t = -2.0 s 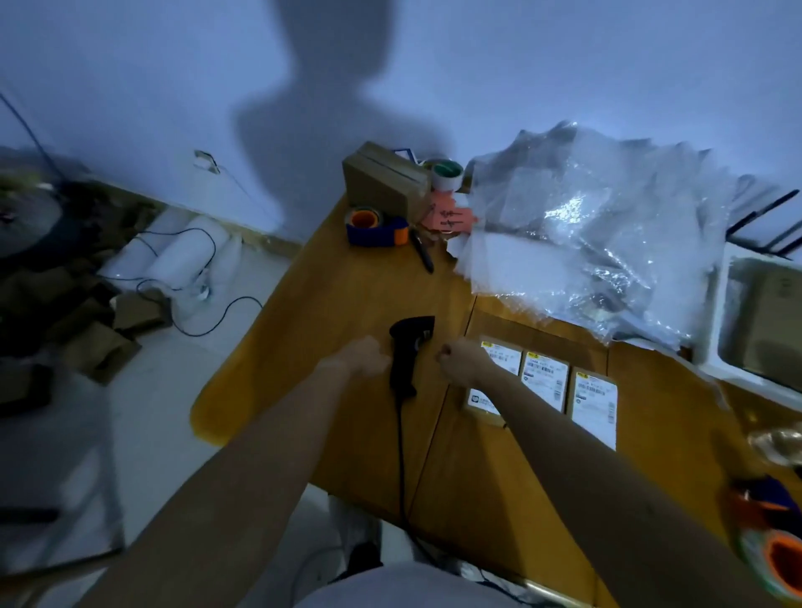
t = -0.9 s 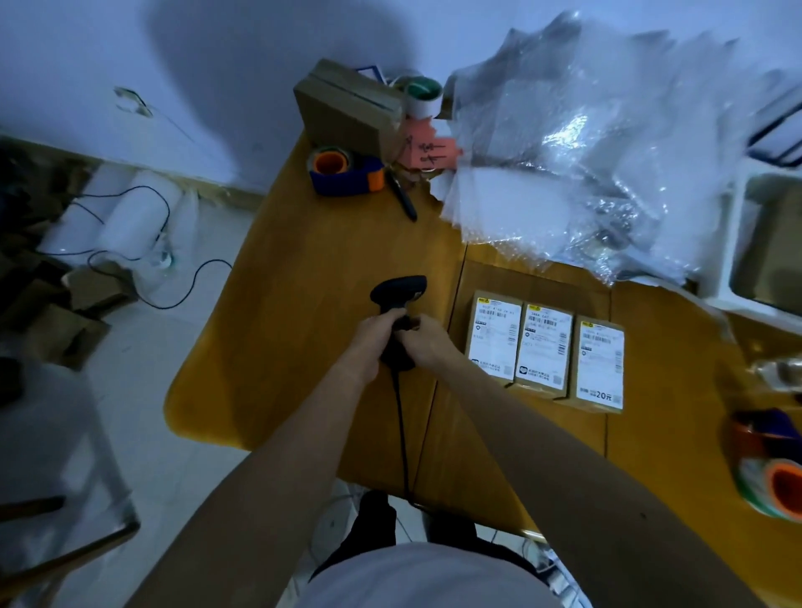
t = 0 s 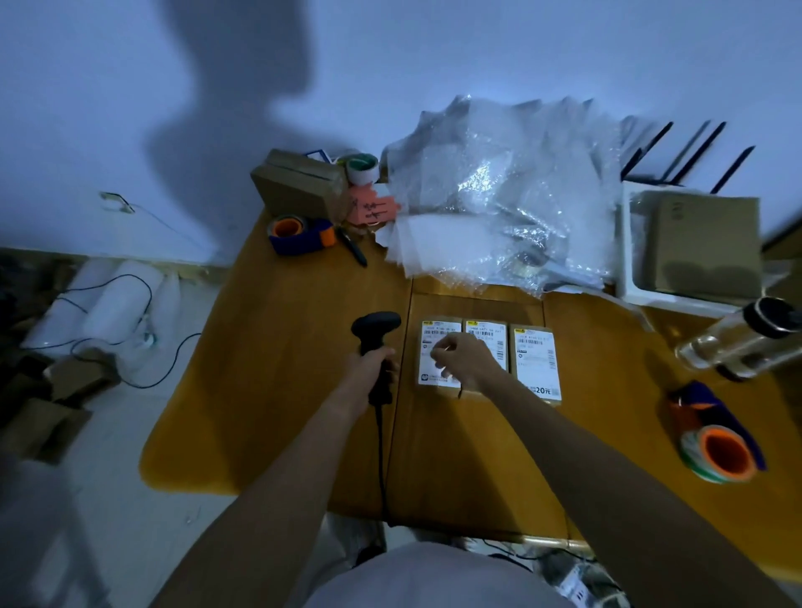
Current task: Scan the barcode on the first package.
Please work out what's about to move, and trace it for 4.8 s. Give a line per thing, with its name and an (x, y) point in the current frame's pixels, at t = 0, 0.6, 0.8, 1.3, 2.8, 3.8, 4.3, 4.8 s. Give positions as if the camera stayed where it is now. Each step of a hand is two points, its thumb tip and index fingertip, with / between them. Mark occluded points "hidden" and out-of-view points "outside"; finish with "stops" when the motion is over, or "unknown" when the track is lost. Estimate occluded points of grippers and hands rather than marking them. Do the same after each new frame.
black corded barcode scanner: (373, 342) (386, 352) (388, 357) (366, 365) (381, 332) (423, 318) (427, 346) (433, 350)
small cardboard package with white label: (439, 353) (439, 353) (437, 355) (418, 361) (437, 320) (494, 319) (520, 338) (525, 332)
left hand: (396, 354)/(394, 356) (411, 365)/(402, 363) (410, 365)/(408, 370) (388, 371)/(385, 374) (409, 341)/(402, 343) (450, 324)/(450, 330) (452, 358)/(454, 362) (461, 361)/(449, 372)
right hand: (434, 351)/(436, 354) (462, 375)/(466, 385) (455, 376)/(459, 386) (435, 377)/(439, 383) (429, 348)/(446, 332) (482, 348)/(500, 323) (505, 362)/(521, 346) (510, 356)/(527, 342)

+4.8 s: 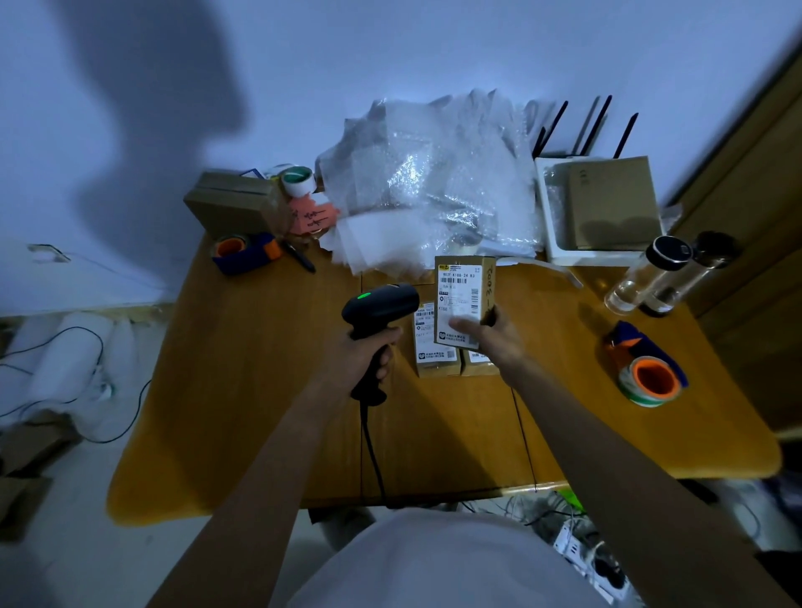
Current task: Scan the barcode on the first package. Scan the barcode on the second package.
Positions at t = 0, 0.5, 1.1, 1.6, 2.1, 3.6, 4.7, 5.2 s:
black corded barcode scanner: (373, 326) (373, 324) (370, 327) (366, 325) (349, 327) (271, 363) (302, 362) (321, 345)
small cardboard package with white label: (464, 302) (468, 302) (468, 302) (468, 304) (453, 306) (369, 345) (377, 342) (378, 341)
left hand: (402, 333)/(393, 345) (402, 332)/(394, 343) (401, 335)/(392, 347) (397, 331)/(386, 348) (379, 329)/(372, 346) (303, 357)/(300, 372) (332, 359)/(325, 375) (349, 343)/(345, 360)
right hand: (451, 324)/(467, 310) (455, 323)/(469, 307) (455, 325)/(468, 308) (453, 325)/(464, 311) (443, 324)/(455, 320) (372, 359)/(375, 362) (378, 363)/(384, 371) (390, 361)/(395, 371)

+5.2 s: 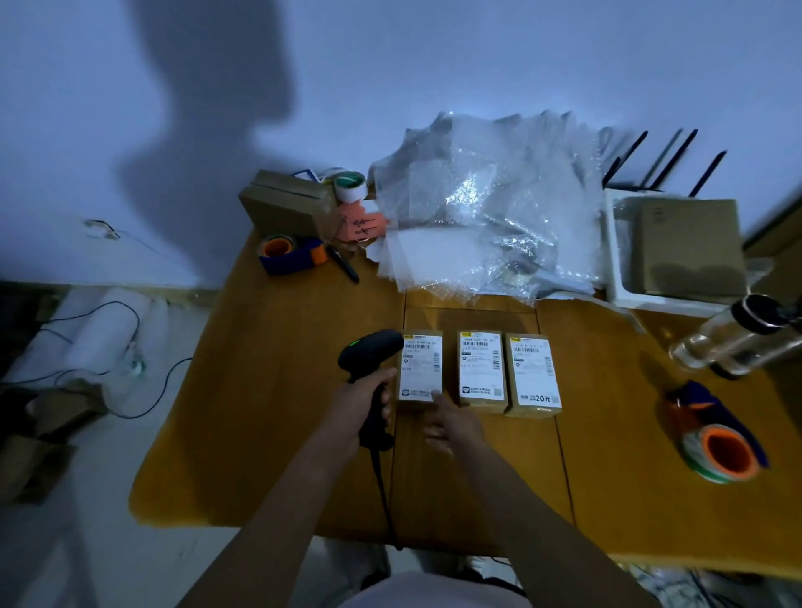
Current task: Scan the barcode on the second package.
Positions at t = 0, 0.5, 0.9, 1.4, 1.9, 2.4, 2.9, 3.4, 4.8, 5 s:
black corded barcode scanner: (370, 372) (384, 368) (391, 368) (385, 372) (383, 373) (381, 373) (383, 374) (394, 366) (438, 338) (437, 344)
small cardboard package with white label: (481, 369) (481, 369) (481, 368) (472, 363) (470, 361) (468, 360) (466, 366) (483, 357) (533, 319) (535, 319)
left hand: (399, 373)/(393, 392) (414, 371)/(410, 384) (420, 371)/(415, 385) (415, 374)/(410, 388) (413, 376)/(408, 392) (412, 378)/(407, 394) (413, 377)/(414, 393) (424, 371)/(421, 384) (470, 350)/(464, 357) (469, 356)/(462, 361)
right hand: (433, 392)/(435, 402) (474, 386)/(503, 368) (468, 387)/(508, 361) (455, 388)/(500, 358) (451, 386)/(497, 363) (449, 386)/(495, 357) (450, 393)/(495, 363) (470, 384)/(500, 371) (520, 345)/(544, 327) (519, 343)/(539, 331)

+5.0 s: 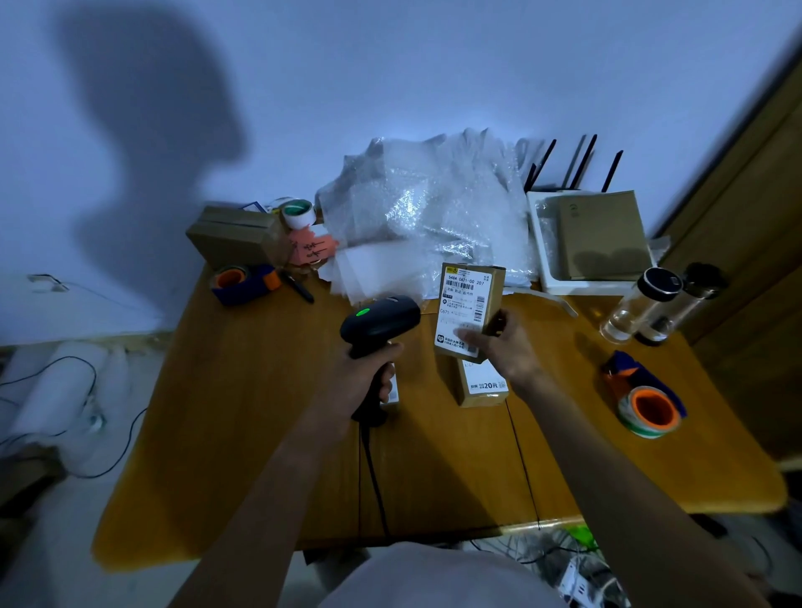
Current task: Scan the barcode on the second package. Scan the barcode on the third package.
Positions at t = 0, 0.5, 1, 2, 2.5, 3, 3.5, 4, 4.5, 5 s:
black corded barcode scanner: (373, 342) (373, 346) (373, 346) (366, 345) (354, 353) (339, 365) (341, 367) (342, 369) (341, 375) (334, 381)
small cardboard package with white label: (467, 312) (465, 318) (464, 318) (464, 316) (439, 348) (430, 361) (424, 365) (424, 372) (419, 372) (418, 368)
left hand: (403, 348)/(398, 355) (404, 351)/(399, 357) (402, 353)/(397, 356) (396, 350)/(391, 358) (384, 355)/(379, 365) (370, 366)/(363, 381) (371, 368)/(366, 382) (372, 371)/(366, 386) (370, 377)/(363, 391) (363, 382)/(358, 396)
right hand: (455, 335)/(474, 322) (454, 340)/(477, 328) (454, 341)/(474, 333) (459, 328)/(467, 331) (445, 345)/(441, 360) (435, 366)/(432, 373) (429, 375)/(429, 381) (435, 384)/(429, 390) (430, 399)/(429, 398) (428, 397)/(440, 389)

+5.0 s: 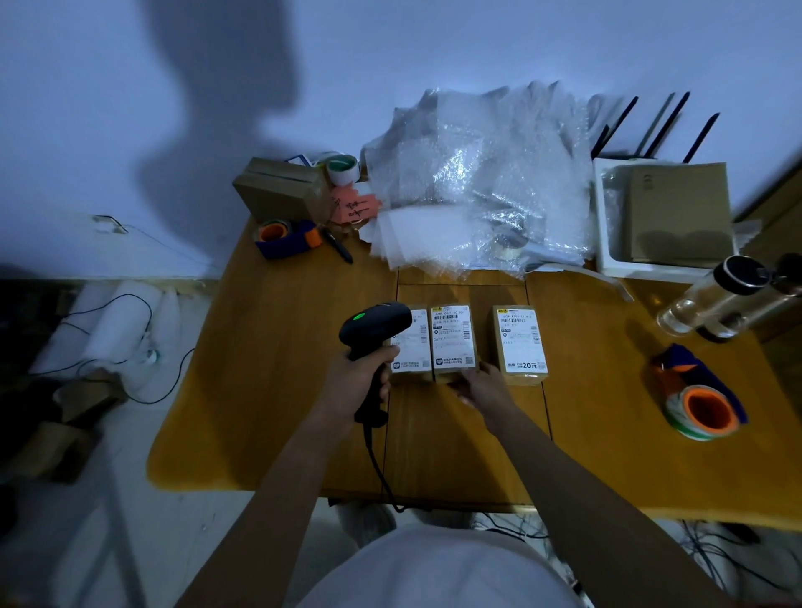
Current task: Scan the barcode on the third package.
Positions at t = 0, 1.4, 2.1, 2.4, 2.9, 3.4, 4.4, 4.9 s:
black corded barcode scanner: (370, 346) (419, 328) (418, 309) (404, 312) (402, 312) (399, 305) (378, 340) (389, 351)
small cardboard package with white label marked 20: (520, 343) (553, 336) (545, 334) (528, 338) (531, 340) (492, 310) (442, 345) (442, 344)
left hand: (399, 350)/(393, 363) (447, 334)/(438, 343) (445, 314)/(441, 324) (434, 316)/(424, 328) (433, 317)/(426, 329) (429, 312)/(421, 323) (407, 346)/(399, 355) (419, 357)/(409, 369)
right hand: (461, 371)/(473, 363) (506, 356)/(547, 336) (490, 356)/(533, 355) (486, 352)/(522, 358) (512, 349)/(520, 351) (484, 319)/(497, 299) (456, 345)/(468, 331) (455, 346)/(468, 332)

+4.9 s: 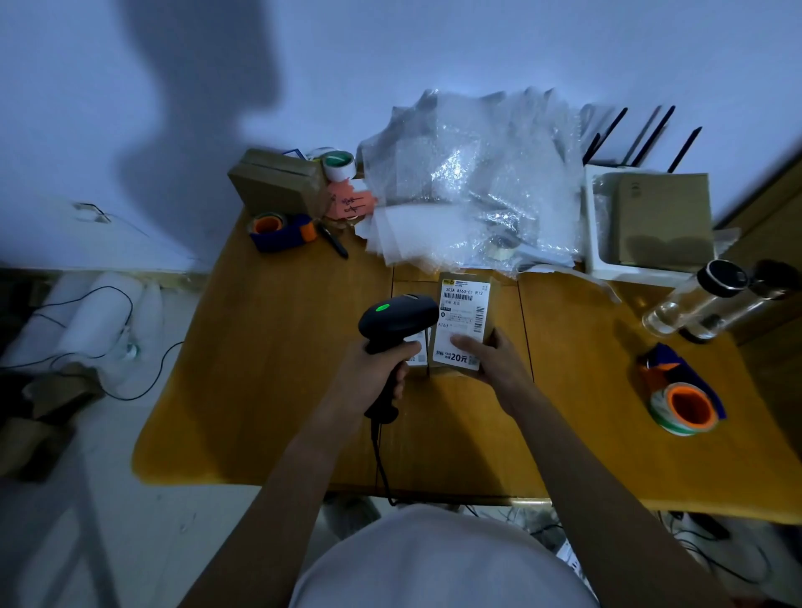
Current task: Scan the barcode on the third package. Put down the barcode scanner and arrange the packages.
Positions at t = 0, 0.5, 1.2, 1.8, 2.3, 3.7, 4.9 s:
black corded barcode scanner: (391, 341) (391, 340) (399, 325) (400, 332) (392, 339) (390, 327) (333, 332)
small cardboard package with white label marked 20: (461, 322) (465, 321) (481, 324) (524, 330) (511, 341) (499, 336) (492, 334)
left hand: (420, 347)/(410, 359) (420, 347)/(412, 357) (427, 333)/(418, 343) (429, 341)/(417, 352) (420, 349)/(408, 364) (416, 327)/(417, 340) (349, 339)/(347, 348)
right hand: (453, 339)/(465, 327) (457, 337)/(469, 328) (471, 338)/(482, 336) (511, 349)/(524, 354) (514, 353)/(529, 364) (500, 326)/(499, 328) (348, 362)/(353, 349)

